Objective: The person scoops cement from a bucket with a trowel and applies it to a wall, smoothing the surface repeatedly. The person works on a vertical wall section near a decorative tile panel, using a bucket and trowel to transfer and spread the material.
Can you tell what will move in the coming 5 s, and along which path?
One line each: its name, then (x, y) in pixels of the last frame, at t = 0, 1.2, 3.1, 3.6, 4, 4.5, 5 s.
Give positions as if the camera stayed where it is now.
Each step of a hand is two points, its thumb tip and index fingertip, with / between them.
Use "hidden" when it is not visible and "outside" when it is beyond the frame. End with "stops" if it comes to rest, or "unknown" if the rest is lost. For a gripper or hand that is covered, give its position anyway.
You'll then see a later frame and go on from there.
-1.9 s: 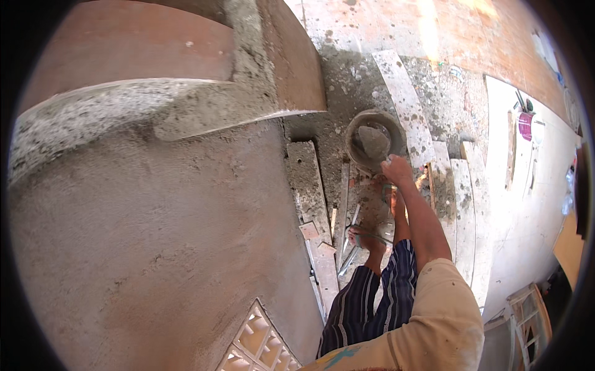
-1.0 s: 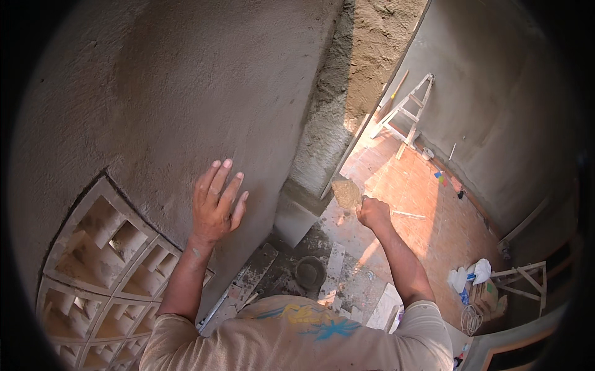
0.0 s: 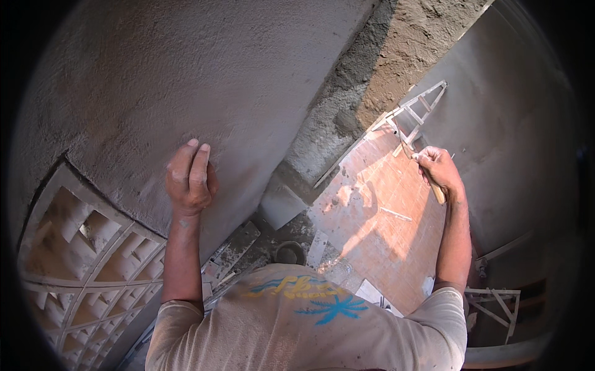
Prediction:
pointed metal trowel with wooden handle: (410, 150) (376, 163) (281, 257) (286, 262) (281, 262) (298, 258) (347, 205)
right hand: (416, 156)/(419, 164) (364, 180)/(365, 180) (284, 265)/(283, 266) (283, 268)/(284, 270) (284, 270)/(284, 274) (296, 268)/(299, 269) (349, 222)/(357, 222)

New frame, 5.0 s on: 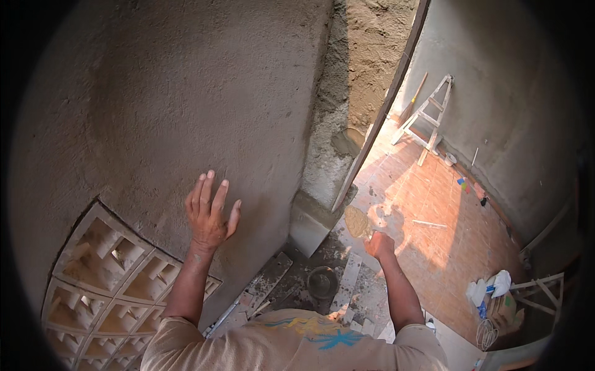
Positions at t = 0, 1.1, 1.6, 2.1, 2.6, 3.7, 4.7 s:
pointed metal trowel with wooden handle: (360, 224) (368, 121) (344, 151) (335, 125) (357, 123) (361, 130) (341, 162)
left hand: (231, 201)/(225, 182) (174, 138)/(170, 129) (178, 140)/(175, 129) (178, 140)/(177, 129) (178, 139)/(178, 129) (172, 141)/(173, 129) (171, 141)/(173, 128)
right hand: (363, 241)/(373, 240) (376, 137)/(378, 146) (342, 168)/(348, 167) (344, 135)/(346, 139) (356, 122)/(357, 125) (357, 142)/(359, 145) (338, 175)/(343, 170)

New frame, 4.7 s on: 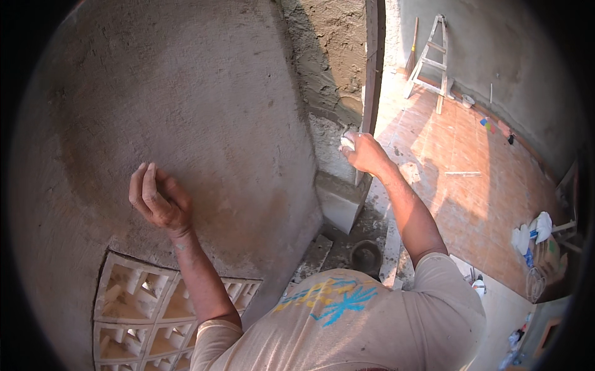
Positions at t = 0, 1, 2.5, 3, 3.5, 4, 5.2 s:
pointed metal trowel with wooden handle: (346, 133) (396, 129) (363, 263) (360, 264) (365, 258) (377, 238) (374, 134)
right hand: (346, 148)/(351, 140) (391, 162)/(392, 159) (363, 267)/(364, 270) (359, 270)/(361, 272) (366, 268)/(369, 270) (380, 253)/(386, 253) (386, 148)/(389, 155)

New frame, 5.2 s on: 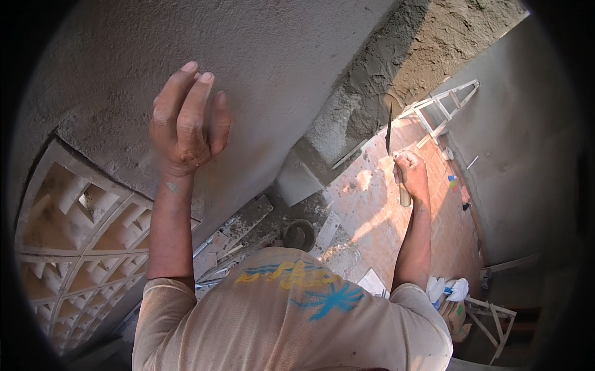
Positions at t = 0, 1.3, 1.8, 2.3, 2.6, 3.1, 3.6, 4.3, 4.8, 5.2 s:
pointed metal trowel with wooden handle: (390, 139) (302, 239) (289, 240) (304, 237) (316, 224) (273, 180) (366, 147) (343, 151) (353, 158) (353, 151)
right hand: (393, 157)/(392, 164) (296, 243)/(298, 243) (292, 249)/(291, 250) (300, 247)/(305, 249) (313, 238)/(319, 239) (290, 198)/(299, 196) (373, 158)/(374, 168) (336, 168)/(341, 166) (345, 183)/(349, 180) (346, 163)/(351, 161)

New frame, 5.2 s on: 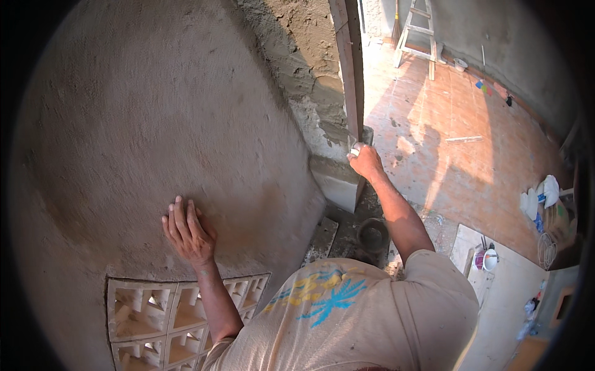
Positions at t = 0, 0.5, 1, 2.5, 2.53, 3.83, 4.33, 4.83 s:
pointed metal trowel with wooden handle: (351, 141) (354, 120) (369, 117) (357, 140) (359, 140) (382, 118) (394, 229) (382, 249)
left hand: (195, 211)/(189, 201) (195, 212)/(190, 201) (196, 210)/(192, 202) (193, 211)/(188, 202) (193, 211)/(187, 202) (192, 213)/(184, 204) (218, 209)/(206, 199) (361, 251)/(350, 245)
right hand: (351, 156)/(356, 151) (353, 141)/(357, 138) (369, 148)/(377, 143) (359, 158)/(364, 158) (361, 159)/(366, 159) (386, 152)/(387, 148) (391, 234)/(396, 230) (380, 255)/(385, 257)

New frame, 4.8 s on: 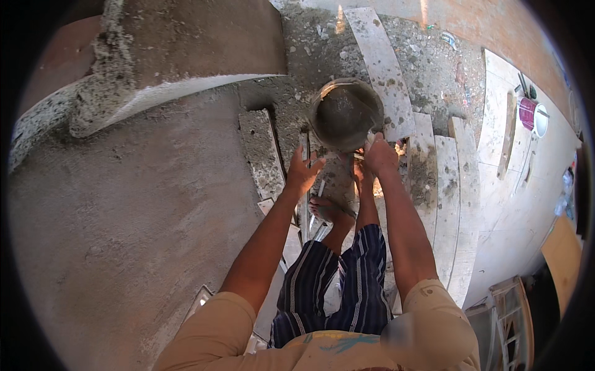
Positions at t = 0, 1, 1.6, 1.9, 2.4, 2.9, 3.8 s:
pointed metal trowel with wooden handle: (364, 128) (313, 217) (290, 310) outside outside (253, 369) outside
round cement bucket: (346, 115) (319, 254) outside outside outside outside outside
left hand: (322, 158)/(300, 145) (298, 273)/(291, 244) outside/(200, 370) outside/(202, 361) outside outside/(199, 367) outside/(182, 366)
right hand: (365, 144)/(375, 142) (330, 251)/(335, 242) (324, 330)/(337, 316) outside outside outside outside

